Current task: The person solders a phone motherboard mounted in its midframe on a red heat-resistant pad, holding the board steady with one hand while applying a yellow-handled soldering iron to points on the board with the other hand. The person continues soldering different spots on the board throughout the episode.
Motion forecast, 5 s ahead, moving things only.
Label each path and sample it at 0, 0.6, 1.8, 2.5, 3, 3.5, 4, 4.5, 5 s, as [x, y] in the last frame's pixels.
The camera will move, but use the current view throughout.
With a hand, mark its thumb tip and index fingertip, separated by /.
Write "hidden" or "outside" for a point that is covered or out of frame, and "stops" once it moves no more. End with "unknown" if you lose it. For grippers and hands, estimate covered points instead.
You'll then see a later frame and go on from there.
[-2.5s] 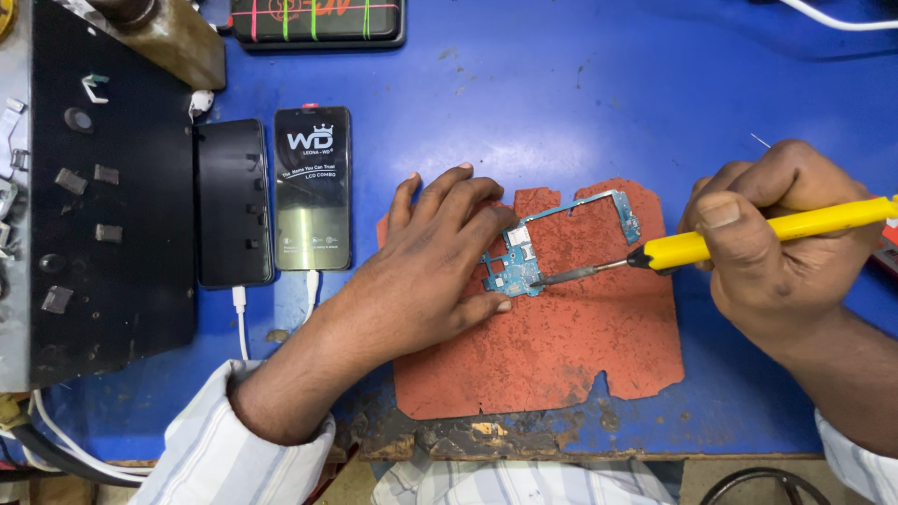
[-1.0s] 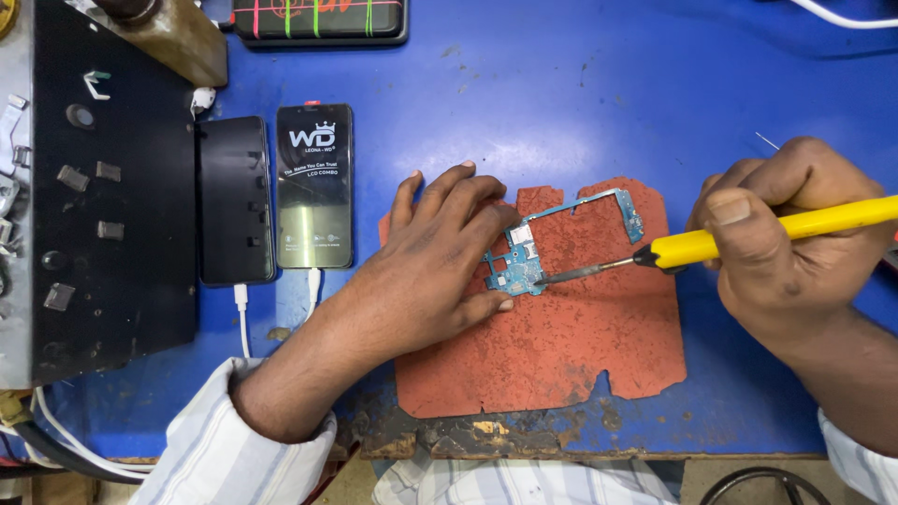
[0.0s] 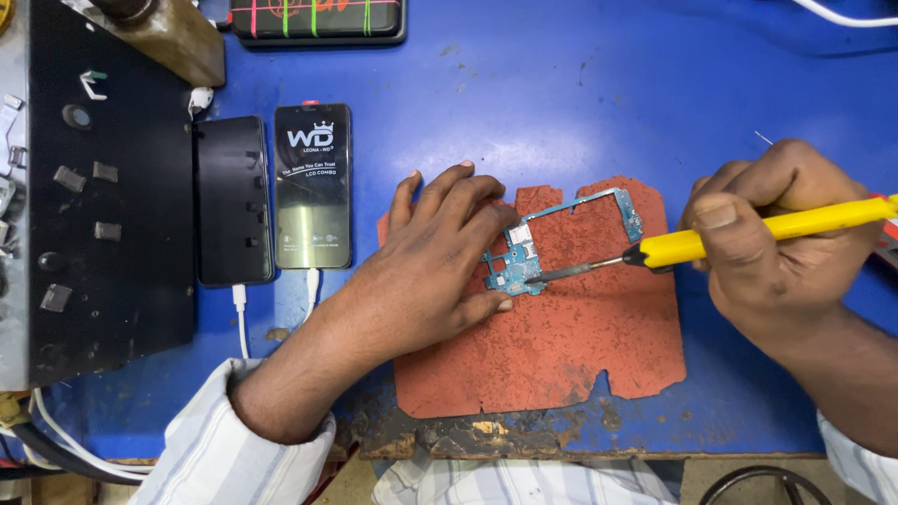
right hand: [717, 195]/[745, 222] [721, 191]/[749, 217] [718, 188]/[747, 213] [727, 185]/[757, 212] [722, 186]/[752, 212] [714, 193]/[742, 211] [715, 193]/[741, 211] [705, 203]/[733, 213] [705, 199]/[734, 206]

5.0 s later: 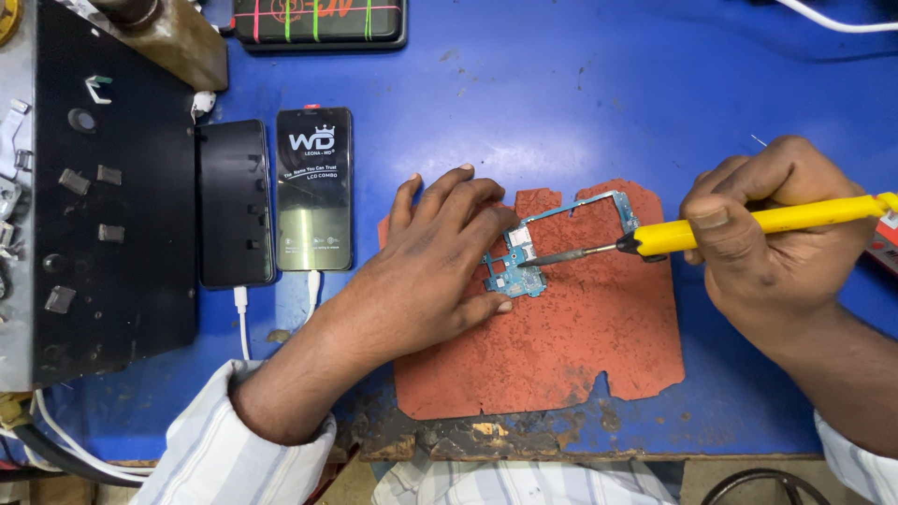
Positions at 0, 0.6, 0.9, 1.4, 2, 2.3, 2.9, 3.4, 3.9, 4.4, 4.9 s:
right hand: [702, 203]/[730, 209] [704, 202]/[733, 213] [703, 201]/[730, 212] [691, 222]/[718, 217] [703, 199]/[746, 208] [696, 197]/[745, 211] [696, 201]/[744, 209] [695, 196]/[743, 210] [696, 197]/[746, 207] [699, 192]/[746, 206] [692, 201]/[741, 212]

